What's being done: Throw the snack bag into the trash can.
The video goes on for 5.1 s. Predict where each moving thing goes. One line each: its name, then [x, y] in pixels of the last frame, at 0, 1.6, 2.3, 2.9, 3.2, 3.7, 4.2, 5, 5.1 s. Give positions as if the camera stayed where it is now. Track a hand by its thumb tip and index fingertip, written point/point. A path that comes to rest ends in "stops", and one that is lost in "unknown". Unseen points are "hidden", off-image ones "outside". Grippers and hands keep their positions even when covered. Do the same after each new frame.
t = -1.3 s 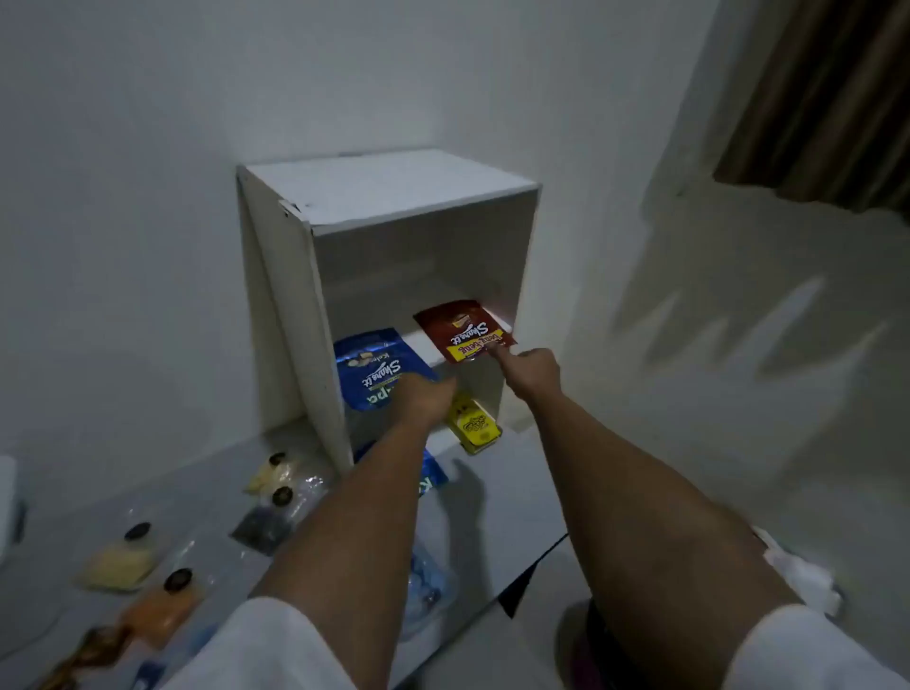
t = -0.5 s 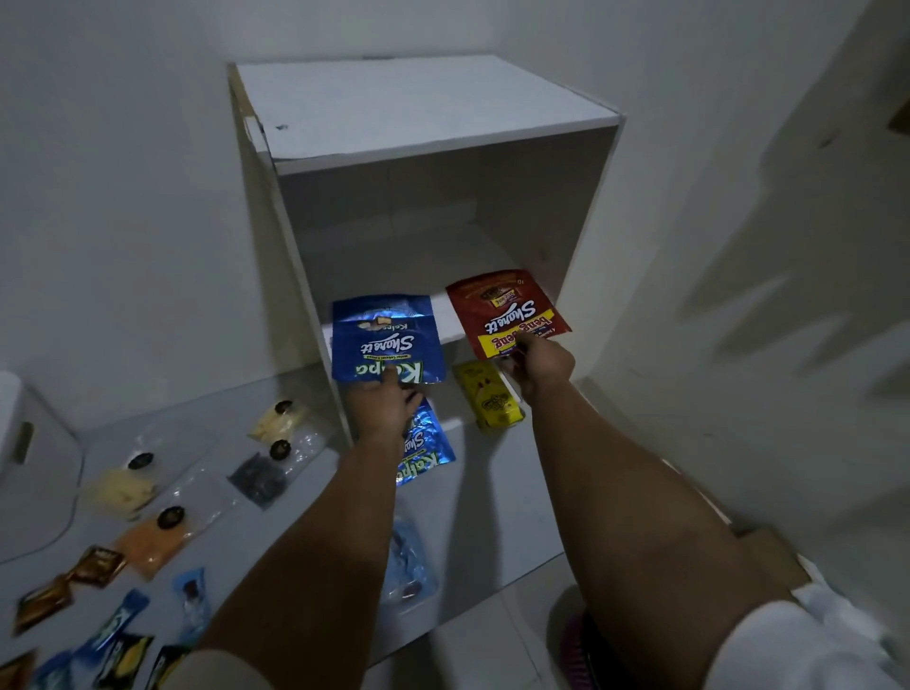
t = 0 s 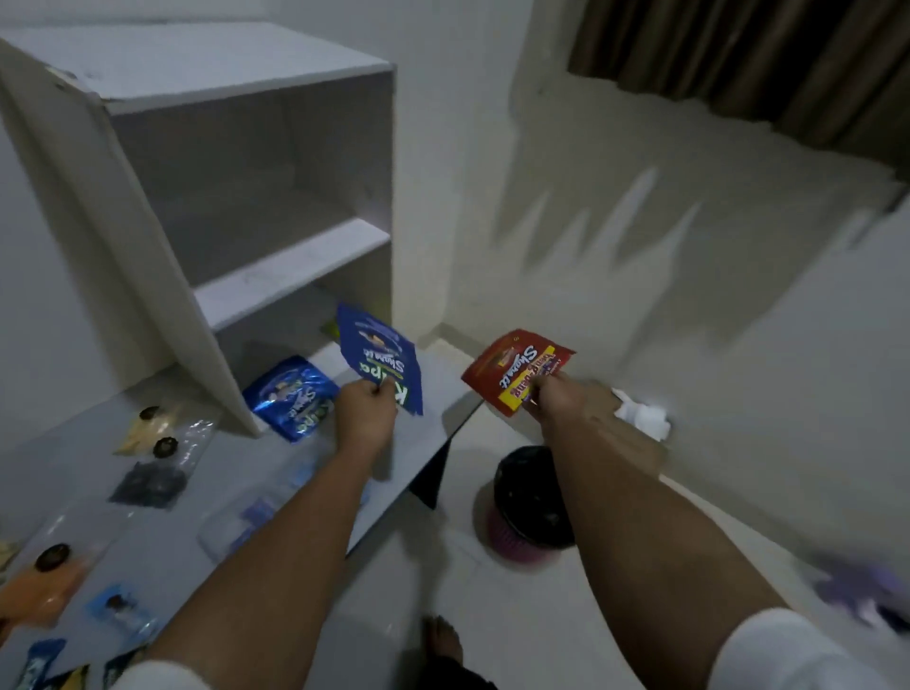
red snack bag: [516, 370] [529, 524] stops
blue Kalpa snack bag: [291, 397] [291, 397] [291, 397] [296, 383] [293, 387] [300, 376] [383, 364] [565, 448] [573, 444]
yellow snack pack: [331, 329] [331, 329] [331, 329] [360, 332] [357, 332] [360, 340] [440, 357] [627, 467] [623, 458]
left hand: [389, 379]/[388, 412] [519, 431]/[523, 439] [353, 414]/[349, 422] [306, 409]/[261, 422] [305, 413]/[249, 428] [298, 400]/[290, 414] [369, 379]/[373, 374] [555, 447]/[556, 448] [567, 446]/[564, 447]
right hand: [530, 386]/[530, 374] [560, 441]/[558, 441] [446, 406]/[445, 405] [374, 338]/[396, 338] [354, 336]/[383, 339] [364, 347]/[374, 350] [450, 369]/[456, 370] [633, 471]/[637, 480] [626, 463]/[630, 470]

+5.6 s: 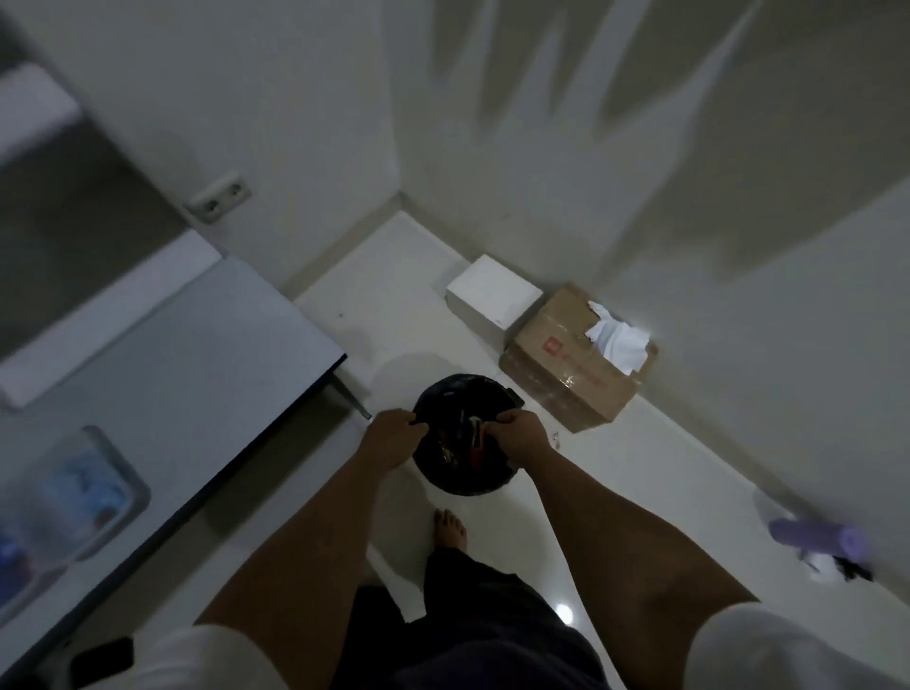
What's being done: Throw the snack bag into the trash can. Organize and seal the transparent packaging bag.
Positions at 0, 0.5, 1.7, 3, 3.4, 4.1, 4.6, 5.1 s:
blue Kalpa snack bag: [407, 482] [380, 520] hidden hidden hidden hidden hidden hidden
left hand: [425, 426]/[424, 428] [145, 492]/[149, 481] outside outside outside outside outside outside
right hand: [487, 427]/[495, 438] [273, 445]/[280, 440] outside outside outside outside outside outside

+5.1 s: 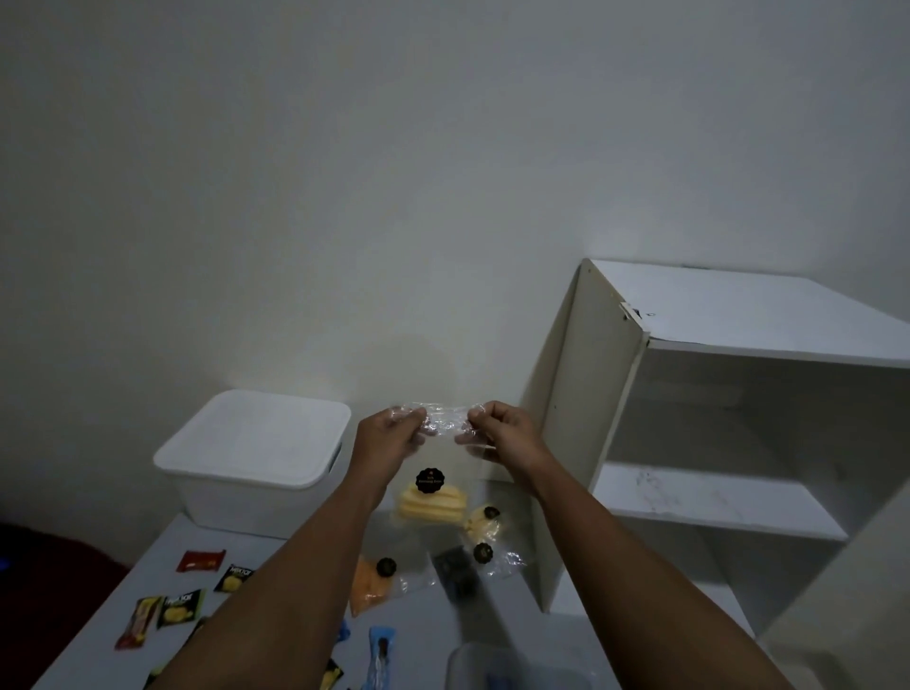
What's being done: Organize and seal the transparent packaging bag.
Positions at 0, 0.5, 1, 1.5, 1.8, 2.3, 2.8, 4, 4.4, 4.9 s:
clear zip bag of yellow sticks: [432, 474] [445, 479] [456, 491] [456, 492] [445, 504] [441, 508] [434, 512] [450, 503] [443, 468] [413, 521]
left hand: [418, 411]/[426, 418] [443, 421]/[445, 425] [427, 421]/[441, 436] [431, 422]/[443, 438] [437, 427]/[448, 445] [445, 437]/[444, 445] [438, 440]/[444, 454] [447, 440]/[442, 462] [438, 436]/[442, 459] [393, 481]/[390, 447]
right hand: [469, 413]/[471, 422] [460, 421]/[460, 422] [468, 433]/[471, 436] [486, 433]/[483, 437] [477, 446]/[481, 452] [463, 453]/[470, 462] [451, 454]/[444, 454] [456, 450]/[454, 451] [449, 463]/[449, 459] [453, 486]/[449, 490]

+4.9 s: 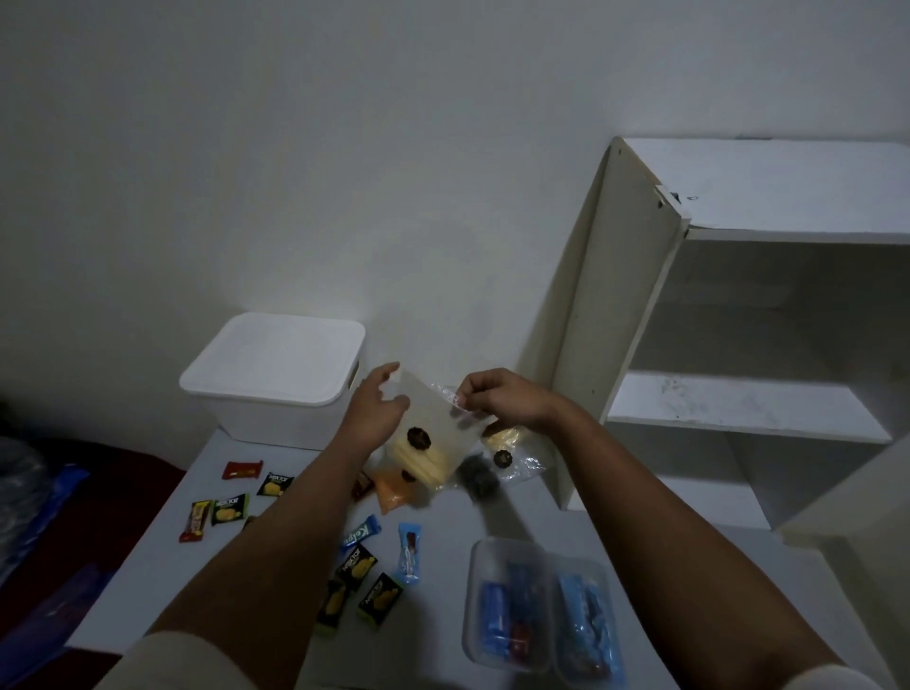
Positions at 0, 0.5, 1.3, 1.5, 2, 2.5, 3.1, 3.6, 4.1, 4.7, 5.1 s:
clear zip bag of yellow sticks: [425, 435] [404, 407] [389, 362] stops
clear zip bag of orange snacks: [397, 487] [397, 487] [397, 487] [397, 487] [412, 478] [423, 423] [439, 464] [361, 472] [273, 482] [260, 472] [261, 474]
left hand: [403, 398]/[399, 365] [391, 390]/[397, 394] [395, 383]/[372, 372] [399, 415]/[395, 404] [409, 466]/[410, 446] [421, 403]/[424, 424] [423, 443]/[409, 469] [340, 430]/[345, 445] [255, 430]/[261, 441] [232, 418]/[249, 434] [245, 419]/[260, 430]
right hand: [464, 401]/[459, 405] [430, 406]/[427, 402] [414, 374]/[424, 372] [435, 409]/[443, 412] [433, 450]/[442, 456] [426, 408]/[426, 417] [457, 428]/[452, 427] [373, 422]/[369, 433] [302, 429]/[305, 439] [285, 419]/[286, 425] [276, 419]/[280, 426]

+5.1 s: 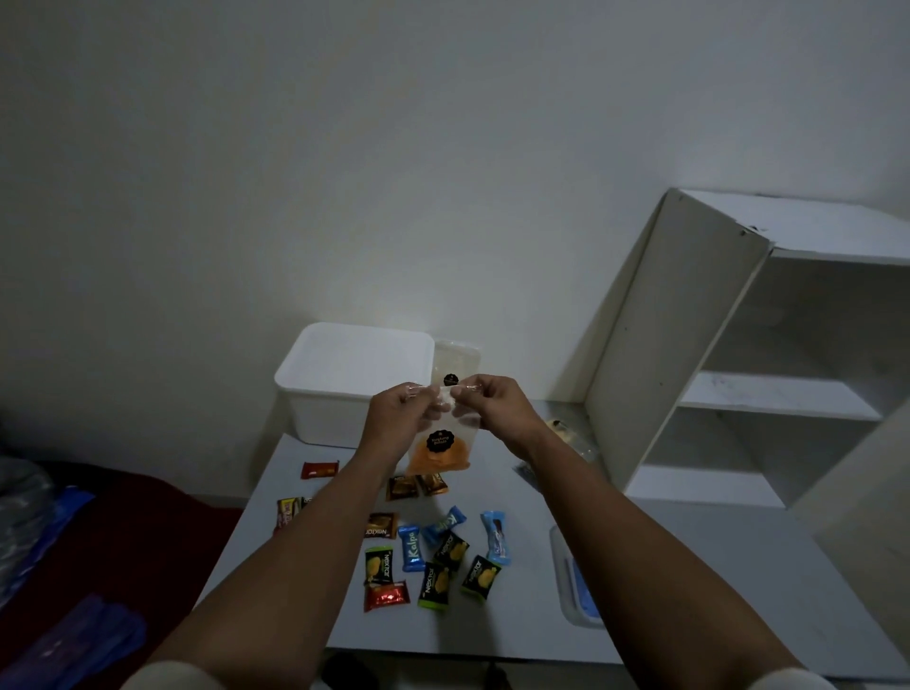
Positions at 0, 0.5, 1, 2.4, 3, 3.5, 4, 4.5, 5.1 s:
clear zip bag of orange snacks: [441, 437] [442, 435] [440, 442] [435, 457] [474, 424] [476, 419] [482, 416] [477, 399] [476, 399]
left hand: [431, 388]/[439, 399] [411, 383]/[427, 406] [428, 388]/[438, 409] [423, 427]/[436, 432] [475, 386]/[480, 402] [482, 384]/[477, 397] [480, 382]/[475, 404] [460, 378]/[469, 332] [460, 350]/[470, 360]
right hand: [454, 390]/[453, 397] [461, 391]/[464, 400] [452, 397]/[456, 406] [440, 419]/[439, 429] [487, 389]/[502, 400] [508, 386]/[513, 385] [514, 381]/[502, 381] [488, 391]/[487, 372] [510, 360]/[513, 357]

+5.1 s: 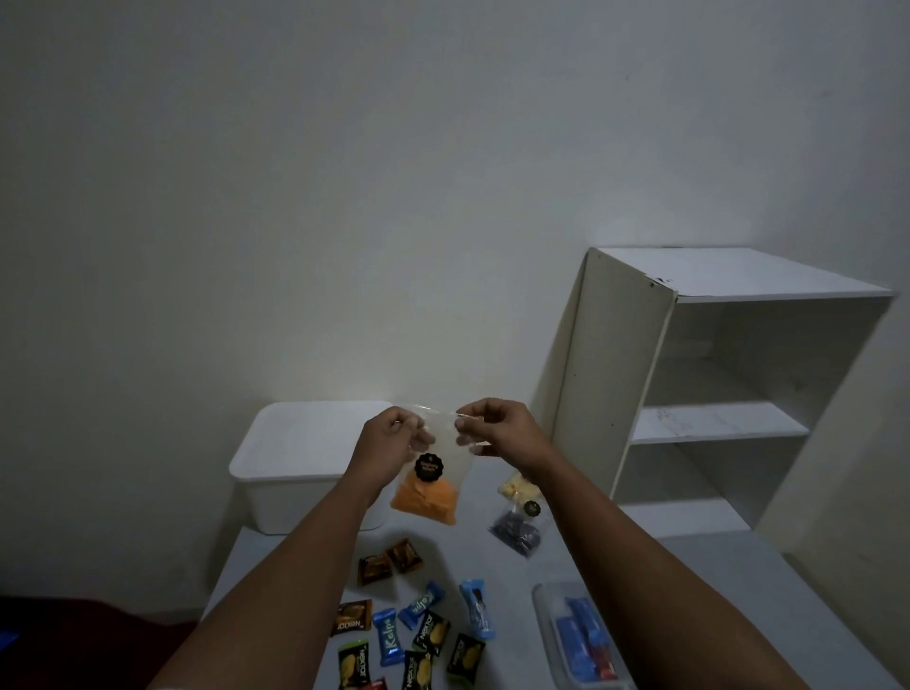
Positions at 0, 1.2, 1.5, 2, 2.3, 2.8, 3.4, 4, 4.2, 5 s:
clear zip bag of orange snacks: [429, 468] [453, 471] [449, 467] [446, 469] [441, 471] [464, 467] [451, 477] [448, 471] [455, 478] [467, 447]
left hand: [410, 421]/[421, 430] [452, 420]/[460, 431] [437, 414]/[449, 428] [437, 413]/[451, 433] [432, 409]/[446, 431] [441, 416]/[439, 446] [442, 432]/[448, 451] [450, 447]/[454, 466] [435, 438]/[440, 436] [456, 427]/[463, 435]
right hand: [458, 425]/[462, 421] [470, 423]/[473, 432] [469, 420]/[472, 427] [466, 423]/[468, 430] [461, 423]/[470, 436] [458, 434]/[455, 436] [468, 441]/[467, 450] [464, 449]/[467, 456] [471, 446]/[480, 451] [483, 433]/[480, 442]

